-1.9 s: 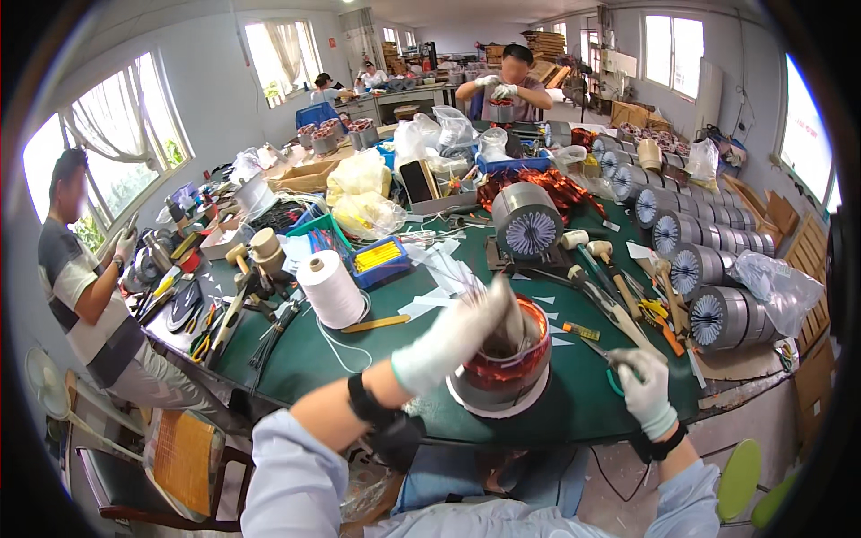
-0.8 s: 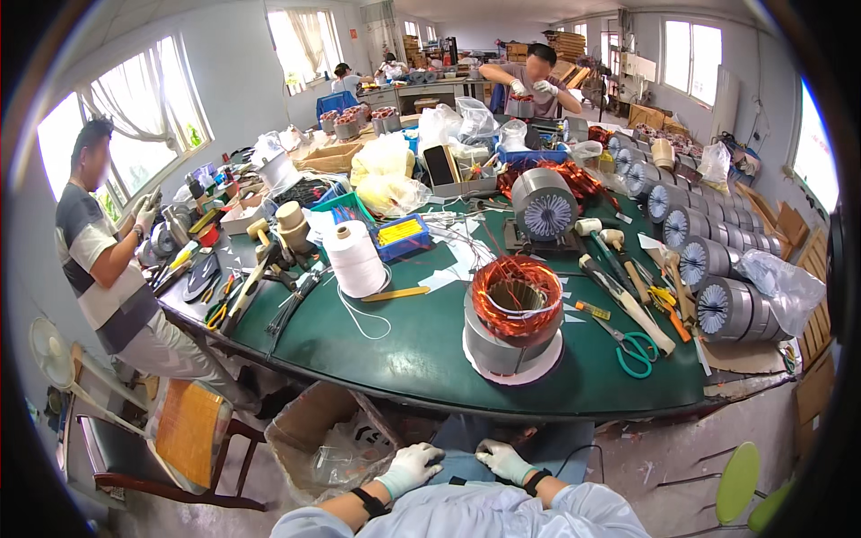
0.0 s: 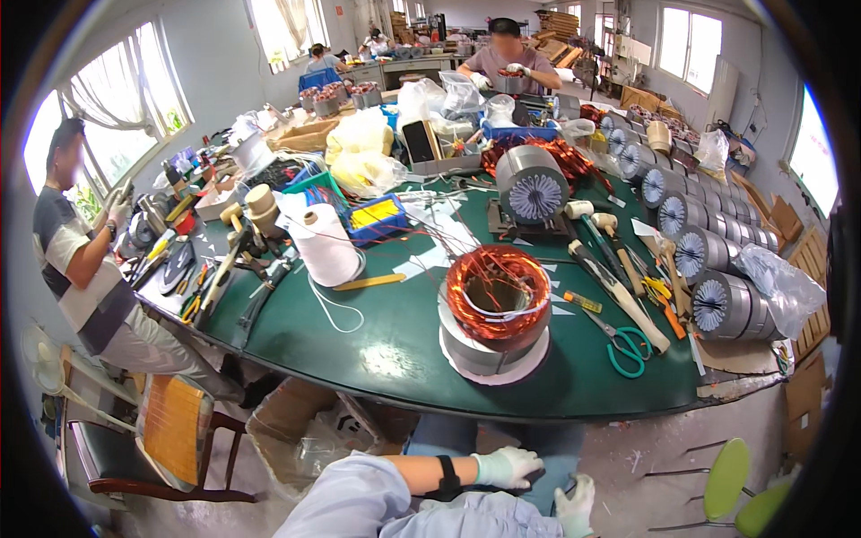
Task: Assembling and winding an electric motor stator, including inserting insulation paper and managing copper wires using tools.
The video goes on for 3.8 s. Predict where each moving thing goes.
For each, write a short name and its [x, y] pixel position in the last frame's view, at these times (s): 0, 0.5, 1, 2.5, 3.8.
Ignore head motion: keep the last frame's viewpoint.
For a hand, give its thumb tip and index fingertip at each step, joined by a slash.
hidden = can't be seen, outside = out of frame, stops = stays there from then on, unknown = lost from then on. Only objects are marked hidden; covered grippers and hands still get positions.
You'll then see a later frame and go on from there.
left hand: [524, 486]/[535, 469] [536, 482]/[536, 473] [525, 475]/[522, 470] [278, 160]/[276, 165] [381, 365]/[385, 342]
right hand: [556, 492]/[569, 479] [548, 494]/[554, 488] [550, 484]/[553, 481] [618, 470]/[613, 464] [637, 357]/[644, 327]

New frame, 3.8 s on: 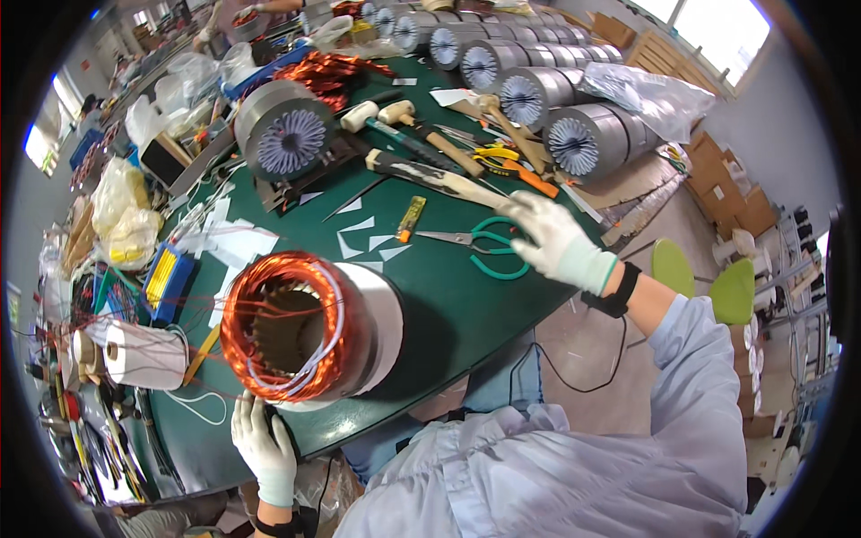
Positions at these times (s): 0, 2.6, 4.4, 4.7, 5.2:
long thin metal rod: hidden hidden [459, 265] [528, 219] [457, 345]
small white insulation paper: hidden hidden [465, 401] [360, 354] [365, 341]
left hand: [272, 423]/[257, 400] [282, 408]/[269, 392] [428, 429]/[442, 410] [339, 371]/[338, 370] [348, 371]/[353, 368]

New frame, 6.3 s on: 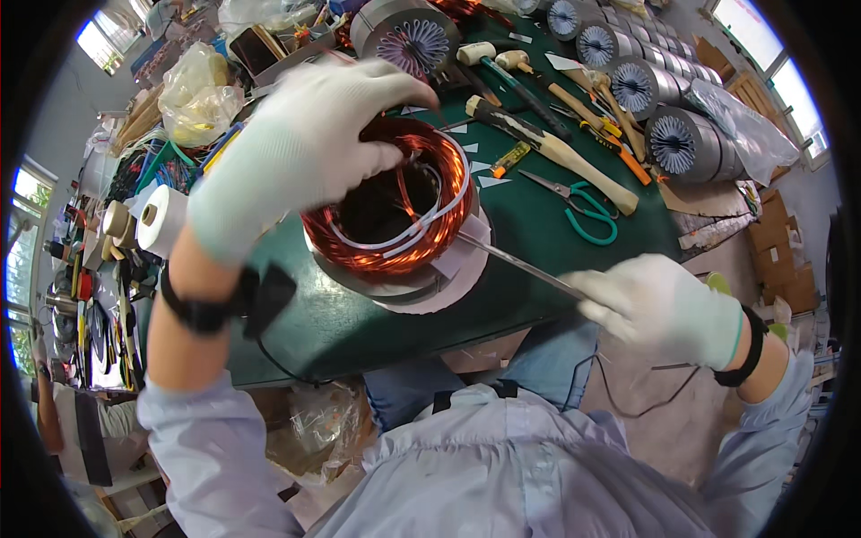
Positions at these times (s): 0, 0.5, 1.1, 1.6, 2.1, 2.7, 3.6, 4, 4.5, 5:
copper-wound motor stator: [390, 208] [408, 234] [382, 205] [386, 204] [410, 212] [428, 199] [417, 223] [424, 220] [419, 200] [416, 203]
long thin metal rod: [518, 264] [506, 287] [486, 243] [533, 286] [541, 275] [526, 240] [524, 262] [549, 276] [520, 237] [532, 254]
small white insulation paper: [461, 245] [461, 245] [461, 245] [379, 288] [495, 248] [518, 225] [515, 223] [515, 223] [515, 223] [502, 245]
left hand: [383, 141]/[419, 95] [416, 174]/[441, 144] [434, 282]/[432, 275] [348, 307]/[345, 284] [457, 279]/[471, 275] [483, 255]/[498, 257] [458, 186]/[474, 150] [462, 187]/[477, 149] [385, 170]/[385, 114] [462, 267]/[476, 253]
right hand: [581, 308]/[563, 286] [529, 317]/[525, 313] [539, 279]/[526, 262] [606, 331]/[580, 299] [647, 328]/[606, 288] [602, 273]/[560, 246] [569, 286]/[547, 300] [565, 287]/[556, 286] [556, 263]/[545, 259] [593, 302]/[584, 289]

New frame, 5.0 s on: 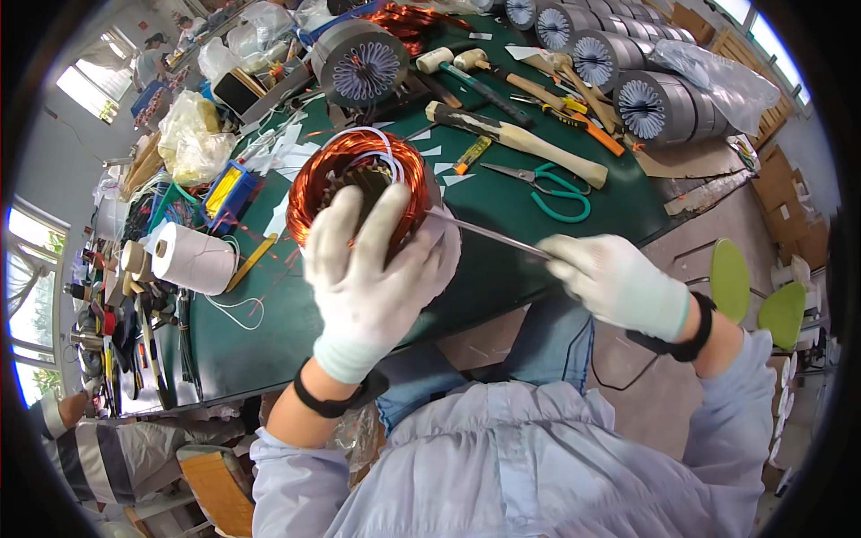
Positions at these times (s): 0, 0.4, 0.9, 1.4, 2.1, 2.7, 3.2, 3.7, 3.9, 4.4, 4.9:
copper-wound motor stator: [363, 202] [372, 198] [365, 189] [386, 195] [377, 209] [364, 195] [366, 202] [366, 202] [366, 202] [365, 199] [370, 189]
long thin metal rod: [491, 235] [499, 276] [473, 236] [485, 241] [510, 260] [481, 222] [456, 295] [504, 293] [514, 283] [467, 275] [478, 236]
small white insulation paper: [435, 226] [399, 264] [447, 223] [452, 230] [452, 230] [444, 212] [402, 302] [254, 167] [353, 286] [403, 250] [443, 218]
left hand: [419, 254]/[425, 239] [378, 290]/[373, 273] [423, 243]/[429, 238] [376, 156]/[398, 105] [385, 161]/[395, 132] [425, 251]/[424, 222] [378, 300]/[373, 295] [234, 170]/[267, 148] [309, 290]/[306, 282] [375, 280]/[372, 267] [430, 243]/[422, 244]
right hand: [560, 275]/[551, 263] [601, 311]/[560, 273] [552, 270]/[509, 239] [530, 279]/[509, 267] [513, 283]/[502, 266] [548, 251]/[529, 242] [497, 308]/[486, 295] [553, 319]/[543, 309] [565, 316]/[553, 310] [576, 322]/[526, 288] [552, 274]/[508, 241]

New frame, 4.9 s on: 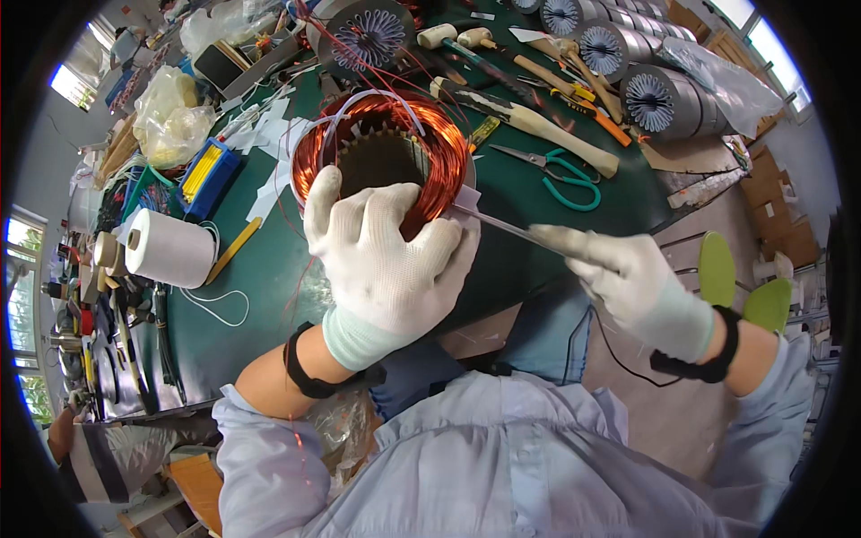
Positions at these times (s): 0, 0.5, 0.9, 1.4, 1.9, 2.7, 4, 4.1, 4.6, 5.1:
copper-wound motor stator: [383, 168] [364, 163] [393, 187] [368, 187] [358, 177] [365, 176] [356, 204] [372, 207] [368, 189] [368, 189]
long thin metal rod: [500, 225] [491, 217] [519, 229] [497, 212] [510, 210] [491, 242] [444, 256] [449, 258] [430, 202] [511, 238]
small white insulation paper: [464, 204] [440, 208] [440, 208] [440, 208] [442, 197] [437, 226] [450, 213] stops
left hand: [448, 232]/[442, 234] [399, 200]/[407, 157] [394, 127]/[416, 97] [353, 118]/[361, 91] [422, 230]/[424, 225] [405, 254]/[409, 232] [325, 139]/[369, 102] [345, 143]/[385, 106] [380, 192]/[390, 153] [610, 329]/[662, 324]
right hand: [579, 268]/[535, 232] [531, 232]/[513, 244] [545, 261]/[538, 257] [525, 238]/[515, 234] [577, 266]/[559, 242] [595, 317]/[544, 263] [498, 283]/[496, 275] [483, 282]/[480, 271] [471, 236]/[468, 226] [583, 132]/[556, 123]

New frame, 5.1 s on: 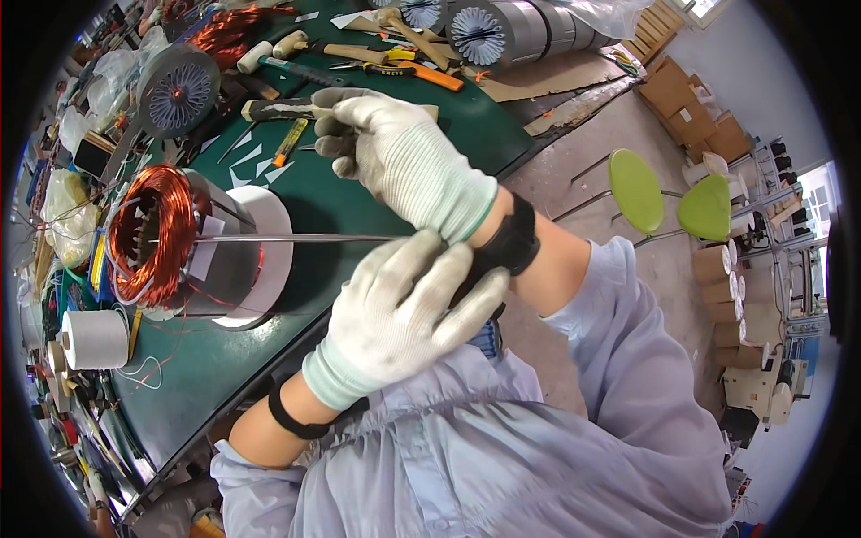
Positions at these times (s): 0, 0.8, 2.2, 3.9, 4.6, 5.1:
copper-wound motor stator: [182, 242] [182, 242] [174, 239] [180, 226] [187, 242] [137, 239]
long thin metal rod: [303, 238] [299, 234] [288, 234] [285, 218] [376, 276] [277, 223]
small white insulation paper: [206, 247] [206, 247] [215, 235] [174, 236] stops
left hand: [446, 298]/[499, 277] [254, 410]/[247, 381] [216, 275]/[206, 259] [169, 223]/[168, 169] [173, 198]/[177, 162] [162, 316]/[146, 299]
right hand: [343, 101]/[318, 105] [365, 195]/[343, 180] [358, 251]/[340, 231] [316, 248]/[306, 249] [349, 278]/[336, 277] [306, 236]/[297, 220]

